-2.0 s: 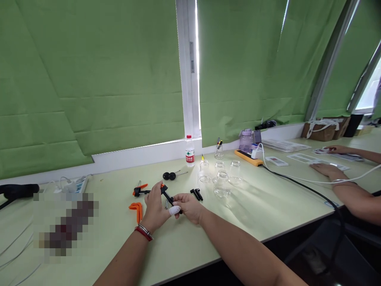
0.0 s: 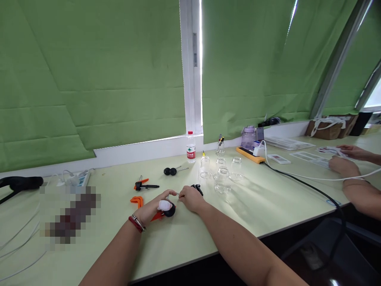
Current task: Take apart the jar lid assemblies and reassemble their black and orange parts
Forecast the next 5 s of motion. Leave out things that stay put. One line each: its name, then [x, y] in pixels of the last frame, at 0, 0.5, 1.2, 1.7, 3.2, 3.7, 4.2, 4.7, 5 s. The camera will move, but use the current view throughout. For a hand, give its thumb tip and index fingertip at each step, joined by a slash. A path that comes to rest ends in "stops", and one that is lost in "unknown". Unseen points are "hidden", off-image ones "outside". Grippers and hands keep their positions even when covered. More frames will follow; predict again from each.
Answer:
left hand: [169, 206]/[176, 195] [170, 199]/[177, 196] [176, 198]/[181, 197] stops
right hand: [180, 199]/[179, 200] [181, 201]/[182, 200] [184, 198]/[184, 198] [184, 200]/[185, 201] [175, 204]/[174, 201] [175, 204]/[175, 201] [175, 206]/[176, 201] stops

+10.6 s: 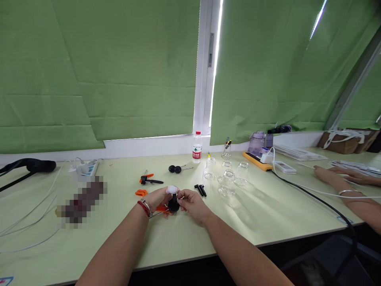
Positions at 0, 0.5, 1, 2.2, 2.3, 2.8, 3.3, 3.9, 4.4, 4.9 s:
black and orange lid pump assembly: [173, 205] [174, 204] [174, 204] [167, 182] [167, 180] [174, 188] [175, 190] [120, 180] [131, 178] [130, 179]
left hand: [180, 191]/[184, 197] [180, 191]/[185, 198] [179, 192]/[179, 198] [152, 177]/[168, 174] [151, 179]/[166, 170] [170, 188]/[174, 182] [170, 189]/[171, 188] [127, 183]/[125, 179] [136, 185]/[132, 181] [137, 186]/[131, 181]
right hand: [177, 202]/[178, 199] [178, 202]/[179, 199] [177, 203]/[177, 199] [179, 195]/[179, 190] [177, 197]/[175, 199] [187, 190]/[189, 193] [186, 190]/[187, 193] [187, 191]/[187, 187] [185, 193]/[186, 191] [183, 196]/[183, 194]

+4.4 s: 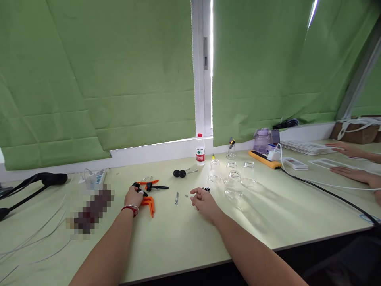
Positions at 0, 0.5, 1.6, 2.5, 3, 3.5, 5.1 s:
black round pump head with metal rod: [182, 173] [182, 173] [182, 167] [136, 189] [137, 186] [146, 187] [149, 189]
orange bent lever: [152, 200] [152, 200] [152, 200] [151, 198] [161, 188] [185, 257] hidden
left hand: [143, 192]/[138, 188] [144, 193]/[138, 188] [146, 186]/[143, 183] [135, 180]/[134, 185] [138, 180]/[138, 183] [154, 183]/[153, 183] [156, 187]/[155, 185]
right hand: [190, 198]/[191, 195] [189, 201]/[188, 199] [183, 171]/[182, 176] [158, 205]/[159, 203] [168, 200]/[167, 199] [182, 213]/[179, 209] unknown

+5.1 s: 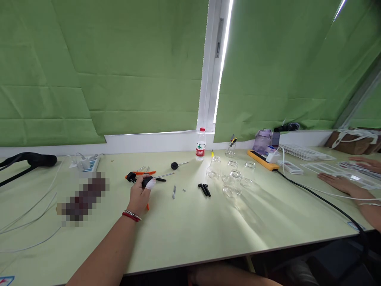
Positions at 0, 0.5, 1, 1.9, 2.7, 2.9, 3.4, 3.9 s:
black round pump head with metal rod: [147, 182] [147, 182] [151, 184] [166, 188] [168, 189] [168, 189] [169, 189] [172, 194]
orange bent lever: hidden hidden hidden [196, 180] [195, 181] [194, 181] [187, 186] [185, 190]
left hand: [155, 179]/[153, 178] [155, 180]/[153, 178] [160, 185]/[157, 179] [175, 192]/[171, 184] [177, 192]/[173, 185] [177, 192]/[173, 185] [179, 193]/[174, 185] [182, 199]/[179, 189]

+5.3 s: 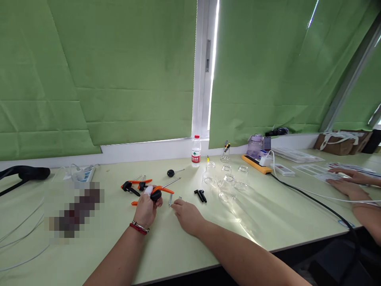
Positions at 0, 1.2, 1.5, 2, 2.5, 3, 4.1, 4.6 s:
black round pump head with metal rod: [155, 195] [167, 204] [175, 207] [175, 207] [173, 209] [177, 219] [167, 200] [169, 200]
orange bent lever: [162, 189] [171, 196] [178, 201] [174, 202] hidden hidden [169, 189] [170, 187]
metal spring: [170, 200] [174, 195] [175, 193] hidden hidden hidden hidden hidden
black plastic plunger tube: [199, 195] [199, 195] [199, 195] [199, 195] [199, 195] [199, 195] [196, 188] [187, 203]
left hand: [156, 187]/[157, 190] [170, 192]/[172, 198] [175, 194]/[179, 201] [174, 195]/[177, 205] [173, 192]/[181, 200] [183, 209]/[182, 211] [171, 193]/[170, 196] [171, 192]/[171, 194]
right hand: [178, 214]/[170, 209] [174, 204]/[167, 203] [177, 187]/[175, 185] [175, 195]/[171, 194] [171, 216]/[167, 207] [173, 218]/[166, 210] [198, 192]/[195, 186] [187, 208]/[183, 209]

